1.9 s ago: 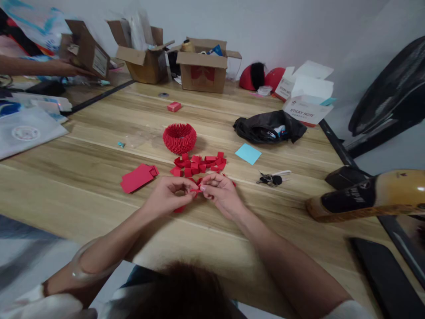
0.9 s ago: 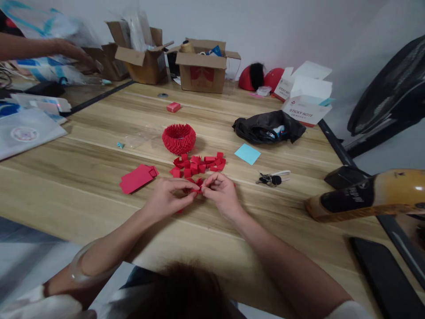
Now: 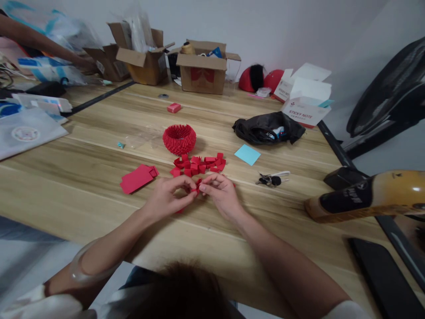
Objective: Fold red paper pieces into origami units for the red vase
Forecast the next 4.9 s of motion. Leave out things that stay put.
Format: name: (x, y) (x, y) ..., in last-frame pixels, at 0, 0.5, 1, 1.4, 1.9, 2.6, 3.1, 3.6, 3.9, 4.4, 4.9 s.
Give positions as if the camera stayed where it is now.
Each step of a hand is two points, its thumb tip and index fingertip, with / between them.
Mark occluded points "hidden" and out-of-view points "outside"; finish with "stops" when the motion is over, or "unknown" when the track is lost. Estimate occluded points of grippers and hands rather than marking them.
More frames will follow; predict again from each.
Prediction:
folded red paper unit: (198, 190) (198, 184) (194, 184) (196, 187) (197, 187) (198, 184) (198, 186) (188, 180) (189, 180) (192, 181) (195, 182)
strip of nested red origami units: (181, 206) (181, 206) (181, 206) (181, 206) (181, 206) (181, 206) (181, 206) (181, 206) (190, 201) (203, 193) (203, 187)
left hand: (197, 193)/(197, 193) (196, 189)/(199, 186) (196, 187)/(191, 177) (197, 190)/(193, 189) (196, 192)/(197, 188) (199, 188)/(198, 183) (197, 192)/(198, 190) (189, 179)/(187, 176) (191, 181)/(188, 176) (192, 184)/(191, 178) (194, 186)/(195, 180)
right hand: (199, 188)/(205, 184) (199, 186)/(202, 186) (196, 190)/(199, 191) (198, 189)/(201, 191) (198, 192)/(196, 191) (201, 187)/(200, 187) (203, 188)/(201, 185) (191, 197)/(188, 189) (181, 217)/(183, 218) (195, 193)/(195, 190) (201, 188)/(196, 180)

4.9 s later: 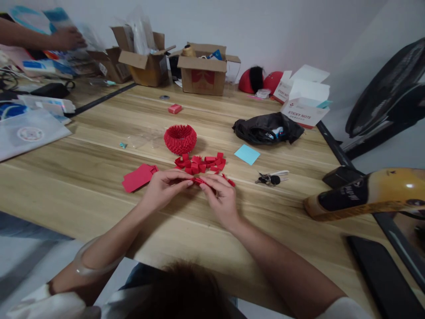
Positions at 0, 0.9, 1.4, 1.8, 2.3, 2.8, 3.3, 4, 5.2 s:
folded red paper unit: (195, 180) (196, 181) (196, 182) (198, 183) (197, 183) (196, 184) (196, 189) hidden hidden
strip of nested red origami units: (204, 183) (210, 184) (209, 185) (209, 185) (207, 187) (206, 186) (205, 189) (192, 205) (191, 210)
left hand: (194, 184)/(195, 179) (195, 184)/(198, 181) (195, 184)/(199, 182) (196, 185)/(200, 183) (194, 186)/(200, 183) (196, 188)/(199, 182) (196, 194)/(196, 193) (187, 177)/(187, 176) (197, 190)/(199, 185)
right hand: (202, 186)/(197, 179) (205, 185)/(203, 184) (204, 187)/(202, 185) (204, 187)/(201, 185) (202, 188)/(198, 187) (200, 186)/(200, 182) (197, 189)/(199, 188) (191, 207)/(187, 210) (197, 188)/(199, 183)

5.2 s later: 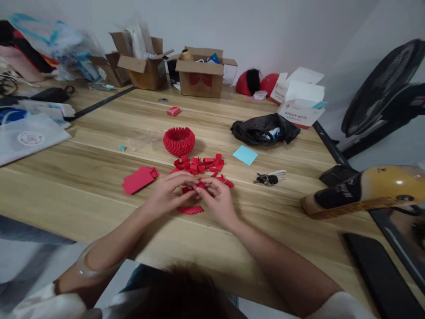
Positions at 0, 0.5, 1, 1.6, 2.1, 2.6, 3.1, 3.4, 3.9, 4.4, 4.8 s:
small red paper piece: (194, 187) (195, 190) (186, 192) (194, 190) (194, 200) (193, 183) (196, 183) stops
left hand: (196, 191)/(198, 186) (197, 189)/(196, 194) (192, 186)/(193, 189) (194, 186)/(196, 190) (196, 196)/(193, 203) (192, 185)/(191, 190) (195, 188)/(195, 193) stops
right hand: (196, 189)/(198, 184) (199, 189)/(198, 187) (199, 195)/(189, 193) (198, 188)/(195, 187) (197, 189)/(197, 192) (196, 194)/(190, 191) (197, 188)/(199, 191) stops

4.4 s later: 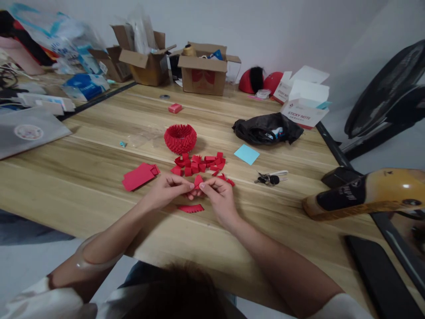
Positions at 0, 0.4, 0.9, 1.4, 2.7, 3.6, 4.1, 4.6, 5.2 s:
left hand: (196, 189)/(198, 191) (195, 188)/(197, 193) (197, 189)/(196, 195) (196, 180)/(197, 191) (193, 178)/(191, 186) (197, 187)/(195, 192) (197, 189)/(194, 195) (195, 183)/(195, 191) (196, 185)/(193, 193)
right hand: (200, 184)/(201, 189) (199, 184)/(202, 189) (198, 185)/(202, 183) (199, 186)/(199, 191) (195, 190)/(193, 187) (199, 182)/(199, 187) (200, 188)/(197, 188) (201, 192)/(191, 191) (197, 185)/(195, 190)

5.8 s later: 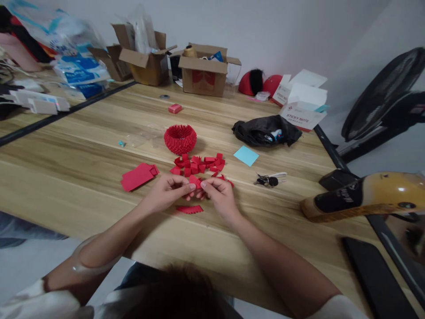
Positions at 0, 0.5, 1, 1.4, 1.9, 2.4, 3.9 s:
right hand: (201, 182)/(199, 189) (200, 186)/(198, 186) (201, 192)/(193, 193) (203, 187)/(197, 187) (197, 188)/(197, 192) (199, 188)/(199, 191) (202, 184)/(206, 184)

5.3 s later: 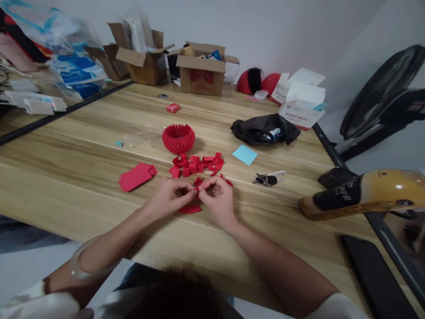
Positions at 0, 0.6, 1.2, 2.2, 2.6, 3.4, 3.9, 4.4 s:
left hand: (197, 194)/(197, 198) (198, 192)/(199, 196) (200, 198)/(203, 198) (197, 189)/(195, 190) (199, 192)/(195, 188) (196, 189)/(191, 188) stops
right hand: (198, 190)/(205, 190) (196, 191)/(201, 185) (197, 190)/(206, 188) (197, 188)/(199, 187) (196, 188)/(198, 187) (198, 190)/(195, 189) (199, 188)/(197, 183) (199, 187)/(197, 188)

